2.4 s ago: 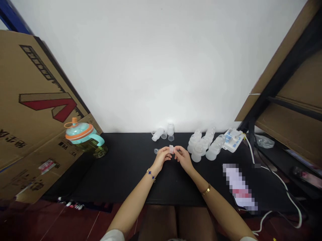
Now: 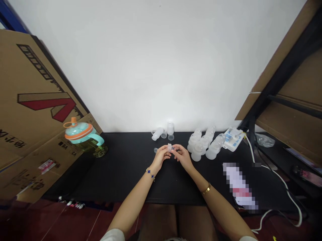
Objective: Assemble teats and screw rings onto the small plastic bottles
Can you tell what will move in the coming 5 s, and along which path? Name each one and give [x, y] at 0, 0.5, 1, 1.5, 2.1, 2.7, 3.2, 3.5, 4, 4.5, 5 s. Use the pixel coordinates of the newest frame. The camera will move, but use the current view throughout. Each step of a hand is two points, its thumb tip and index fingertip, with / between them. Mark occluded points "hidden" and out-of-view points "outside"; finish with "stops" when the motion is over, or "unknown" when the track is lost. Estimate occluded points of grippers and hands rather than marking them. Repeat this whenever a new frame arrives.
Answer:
left hand: [171, 149]/[171, 148] [172, 149]/[173, 149] [172, 149]/[174, 151] [171, 149]/[173, 150] [169, 144]/[173, 145] [169, 144]/[174, 147] [174, 148]/[175, 150] [173, 147]/[173, 151] [168, 143]/[169, 148] [160, 141]/[158, 140] [158, 140]/[157, 137]

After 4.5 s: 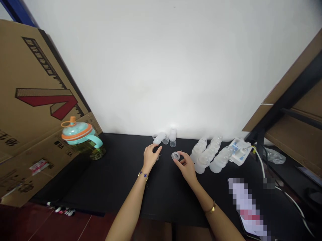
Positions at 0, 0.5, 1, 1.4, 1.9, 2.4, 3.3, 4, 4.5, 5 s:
small frosted plastic bottle: [159, 139] [159, 139] [157, 147] [164, 147] [167, 155] [167, 154] [168, 153] [169, 156] [170, 157] [168, 155]
left hand: [161, 147]/[160, 145] [160, 146]/[159, 143] [155, 146]/[156, 143] [161, 149]/[165, 147] [167, 154]/[172, 154] [170, 155]/[169, 146] [170, 152]/[167, 148] [170, 152]/[172, 152] [171, 153]/[171, 151] [170, 152]/[168, 151]
right hand: [175, 158]/[177, 153] [175, 158]/[177, 153] [175, 159]/[176, 153] [175, 159]/[177, 154] [175, 160]/[176, 154] [175, 159]/[178, 153] [180, 154]/[179, 153] [181, 153]/[178, 155] [179, 155]/[179, 153] [182, 152]/[179, 154]

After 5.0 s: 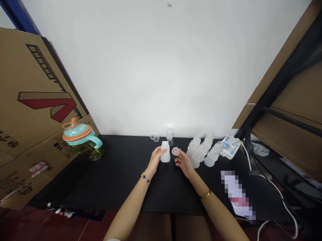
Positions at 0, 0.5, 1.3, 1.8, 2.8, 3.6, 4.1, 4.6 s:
small frosted plastic bottle: [165, 152] [166, 154] [169, 157] stops
left hand: [167, 149]/[166, 148] [169, 151]/[168, 150] [173, 155]/[171, 152] [173, 156]/[171, 153] [172, 154]/[173, 153] [173, 153]/[173, 154] [174, 155]/[172, 153] [174, 157]/[172, 152]

